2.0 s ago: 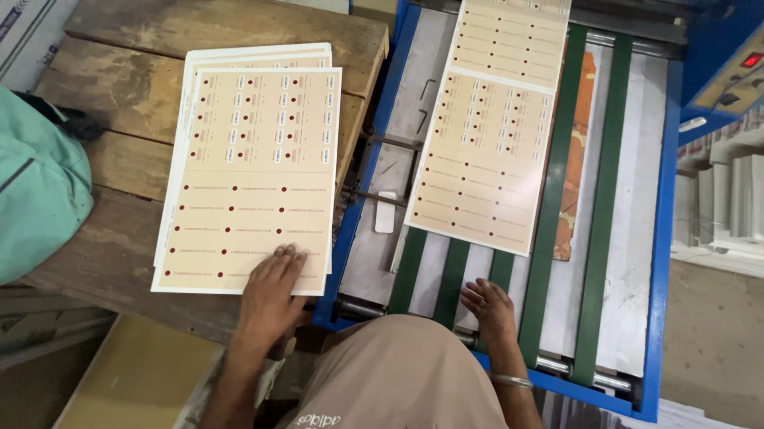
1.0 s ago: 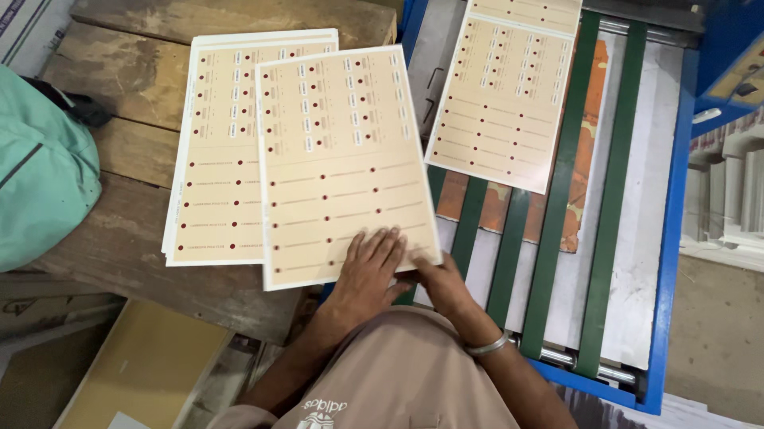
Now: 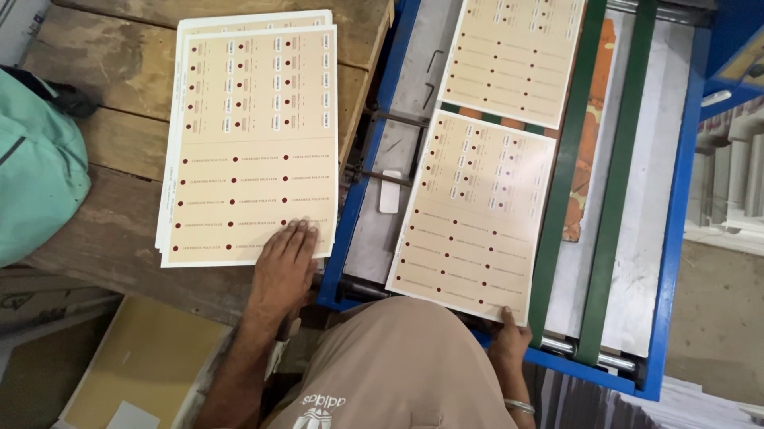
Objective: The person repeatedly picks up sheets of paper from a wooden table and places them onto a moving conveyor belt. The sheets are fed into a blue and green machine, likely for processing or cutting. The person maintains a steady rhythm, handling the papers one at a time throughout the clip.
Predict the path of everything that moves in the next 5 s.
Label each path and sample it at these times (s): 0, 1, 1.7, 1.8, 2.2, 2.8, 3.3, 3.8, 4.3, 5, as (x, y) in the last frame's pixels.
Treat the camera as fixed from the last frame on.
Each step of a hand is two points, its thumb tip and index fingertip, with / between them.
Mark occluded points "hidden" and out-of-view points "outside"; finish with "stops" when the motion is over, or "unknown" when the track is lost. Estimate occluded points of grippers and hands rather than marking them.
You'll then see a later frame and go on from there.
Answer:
beige printed sheet with red dots: (474, 214) (494, 155) (539, 81) stops
beige printed sheet with red dots: (254, 147) (273, 159) (439, 185) (464, 190) (511, 205) (488, 235) (467, 242) (519, 259) (532, 113) (532, 113)
beige printed sheet with red dots: hidden hidden (284, 166) (284, 166) (284, 166) (246, 167) (237, 164) (252, 189) (246, 194) (240, 198)
left hand: (314, 259)/(312, 229) (284, 268)/(293, 237) (417, 271)/(410, 240) (435, 283)/(421, 242) (420, 282)/(406, 244) (311, 260)/(306, 236) (309, 259)/(306, 232) (312, 267)/(301, 242) (306, 269)/(301, 247) (303, 273)/(297, 248)
right hand: (507, 307)/(507, 306) (514, 243)/(508, 241) (434, 270)/(417, 252) (438, 262)/(420, 249) (499, 245)/(496, 236) (519, 300)/(525, 300) (511, 303)/(520, 299) (510, 281)/(510, 275) (501, 286)/(493, 283) (485, 290)/(478, 284)

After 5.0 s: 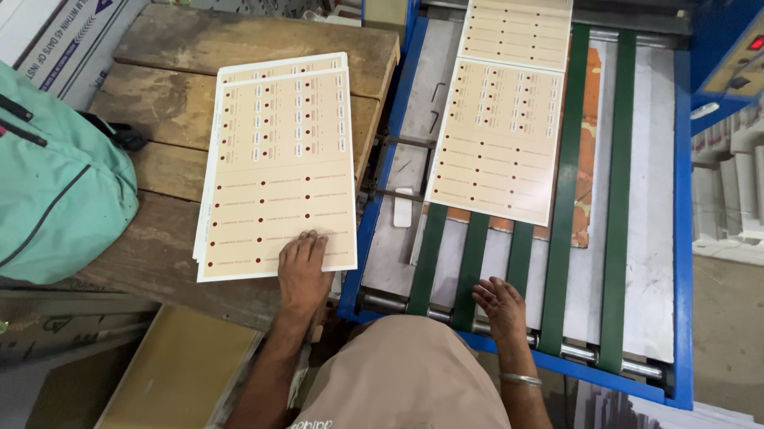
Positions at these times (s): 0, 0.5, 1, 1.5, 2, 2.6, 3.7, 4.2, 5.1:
beige printed sheet with red dots: (281, 175) (309, 187) (455, 170) (489, 204) (489, 190) (489, 163) (521, 51) stops
beige printed sheet with red dots: hidden (220, 167) (220, 167) (282, 155) (286, 157) (281, 161) (305, 159) (498, 164) (488, 195)
beige printed sheet with red dots: hidden hidden hidden hidden hidden hidden (222, 160) (222, 160) (287, 153)
left hand: (328, 260)/(323, 237) (370, 267)/(368, 236) (346, 254)/(328, 224) (327, 249)/(324, 228) (340, 249)/(323, 229) (330, 251)/(322, 229) (337, 251)/(343, 222) (341, 247)/(332, 216) (328, 245)/(327, 224)
right hand: (497, 280)/(491, 278) (423, 268)/(411, 256) (516, 253)/(522, 244) (529, 288)/(535, 286) (523, 270)/(532, 269) (520, 251)/(513, 252) (424, 265)/(415, 257) (530, 247)/(538, 240) (517, 278)/(529, 282)

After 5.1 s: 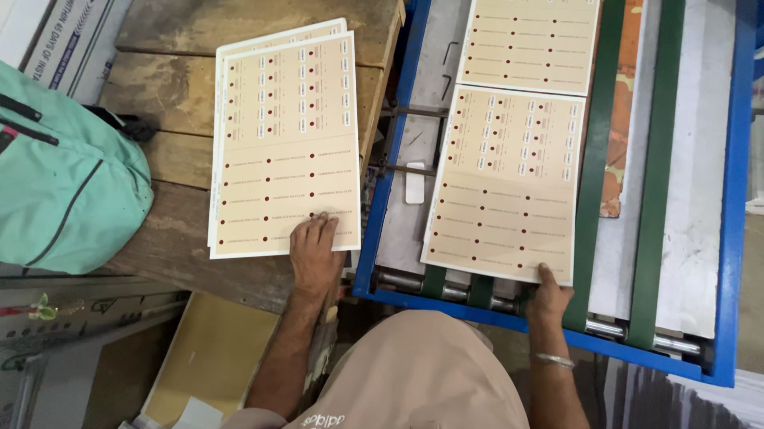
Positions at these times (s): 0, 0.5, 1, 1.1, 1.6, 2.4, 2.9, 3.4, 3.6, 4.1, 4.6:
beige printed sheet with red dots: (507, 182) (522, 166) (501, 59) stops
beige printed sheet with red dots: (288, 147) (288, 149) (289, 154) (287, 156) (352, 180) (511, 203) (493, 217) (497, 186) (501, 178) (500, 66) (500, 66)
beige printed sheet with red dots: hidden hidden hidden hidden (241, 146) (279, 144) (283, 147) (283, 149) (283, 153) (282, 155) (373, 162)
left hand: (338, 239)/(335, 218) (338, 244)/(332, 217) (336, 246)/(332, 220) (333, 251)/(329, 221) (410, 275)/(409, 237) (330, 239)/(330, 215) (332, 237)/(330, 217) (329, 240)/(331, 219) (336, 244)/(328, 219) (324, 245)/(321, 218) (423, 273)/(416, 235)
right hand: (543, 264)/(557, 267) (544, 239)/(536, 239) (520, 262)/(513, 260) (515, 258)/(507, 255) (423, 253)/(412, 243) (564, 281)/(576, 276) (541, 300)/(553, 296) (543, 259)/(550, 255) (543, 258)/(541, 257) (522, 265)/(515, 262) (443, 245)/(437, 233)

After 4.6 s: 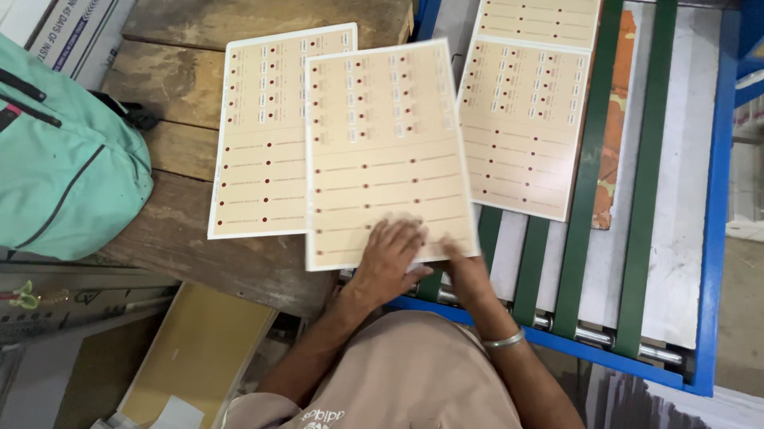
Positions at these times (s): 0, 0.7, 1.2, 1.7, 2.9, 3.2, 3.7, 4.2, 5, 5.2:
beige printed sheet with red dots: (388, 155) (528, 193) (498, 231) (505, 208) (524, 56) stops
beige printed sheet with red dots: (265, 135) (294, 137) (297, 139) (298, 142) (293, 144) (346, 157) (500, 170) (518, 207) (502, 211) (505, 199)
beige printed sheet with red dots: hidden hidden hidden hidden hidden (261, 142) (261, 142) (308, 130) stops
left hand: (426, 268)/(421, 230) (347, 231)/(348, 208) (342, 234)/(341, 211) (343, 233)/(342, 212) (319, 233)/(322, 204) (399, 258)/(398, 222) (359, 233)/(343, 201) (343, 232)/(341, 205) stops
right hand: (446, 243)/(440, 233) (561, 279)/(570, 275) (533, 323)/(539, 317) (535, 293)/(543, 290) (510, 275)/(502, 272) (435, 261)/(425, 248) (548, 257)/(551, 253) (553, 293)/(559, 292) (535, 299)/(542, 296) (539, 283)/(548, 285)

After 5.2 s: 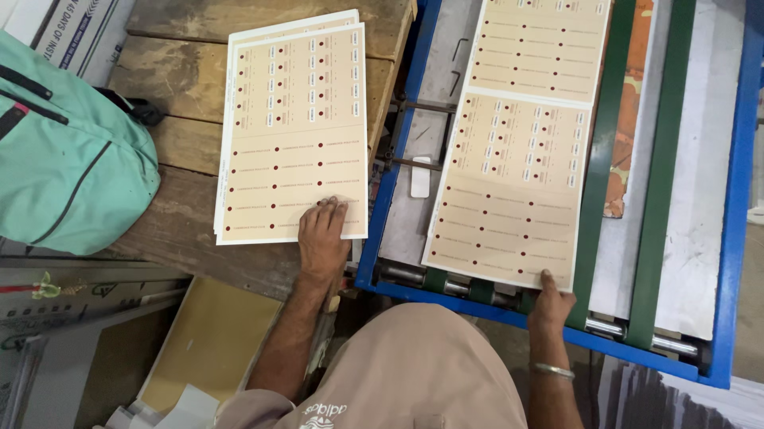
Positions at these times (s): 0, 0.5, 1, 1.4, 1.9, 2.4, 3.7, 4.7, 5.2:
beige printed sheet with red dots: (511, 188) (516, 169) (520, 65) (520, 65) (520, 65) (520, 65) (520, 65) (520, 65) hidden
beige printed sheet with red dots: (296, 136) (271, 143) (313, 163) (455, 165) (527, 188) (506, 215) (512, 170) (524, 57) (524, 57)
beige printed sheet with red dots: hidden hidden (238, 139) (238, 139) (291, 135) (296, 139) (293, 140) (357, 149) (524, 164)
beige printed sheet with red dots: hidden hidden hidden hidden hidden hidden hidden (242, 135) (283, 128)
left hand: (342, 228)/(343, 204) (345, 231)/(341, 203) (407, 251)/(407, 216) (371, 235)/(355, 201) (348, 231)/(347, 203) (353, 232)/(348, 206) (350, 229)/(338, 204) (414, 257)/(407, 219) (343, 222)/(337, 196)
right hand: (546, 272)/(556, 274) (548, 267)/(544, 263) (447, 253)/(434, 241) (533, 246)/(538, 236) (573, 273)/(581, 266) (541, 306)/(551, 302) (553, 261)/(547, 264) (441, 229)/(434, 225) (571, 249)/(575, 241)

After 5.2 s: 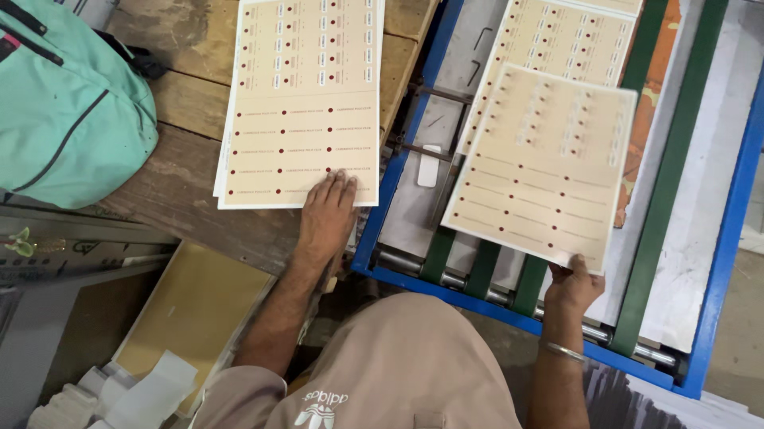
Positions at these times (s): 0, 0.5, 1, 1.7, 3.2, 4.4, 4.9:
beige printed sheet with red dots: (543, 164) (525, 202) (519, 210) (539, 166) (666, 59) stops
beige printed sheet with red dots: (304, 101) (311, 110) (314, 111) (319, 108) (439, 121) (515, 210) (525, 177)
beige printed sheet with red dots: hidden hidden hidden hidden (294, 98) (310, 103) (313, 106)
left hand: (355, 206)/(352, 179) (357, 210)/(353, 184) (359, 210)/(352, 187) (360, 212)/(352, 186) (422, 245)/(420, 204) (358, 208)/(352, 184) (363, 213)/(355, 187)
right hand: (579, 255)/(583, 247) (548, 299)/(553, 294) (537, 311)/(539, 305) (556, 258)/(552, 259) (483, 224)/(479, 216) (532, 304)/(538, 303) (545, 264)/(552, 266)

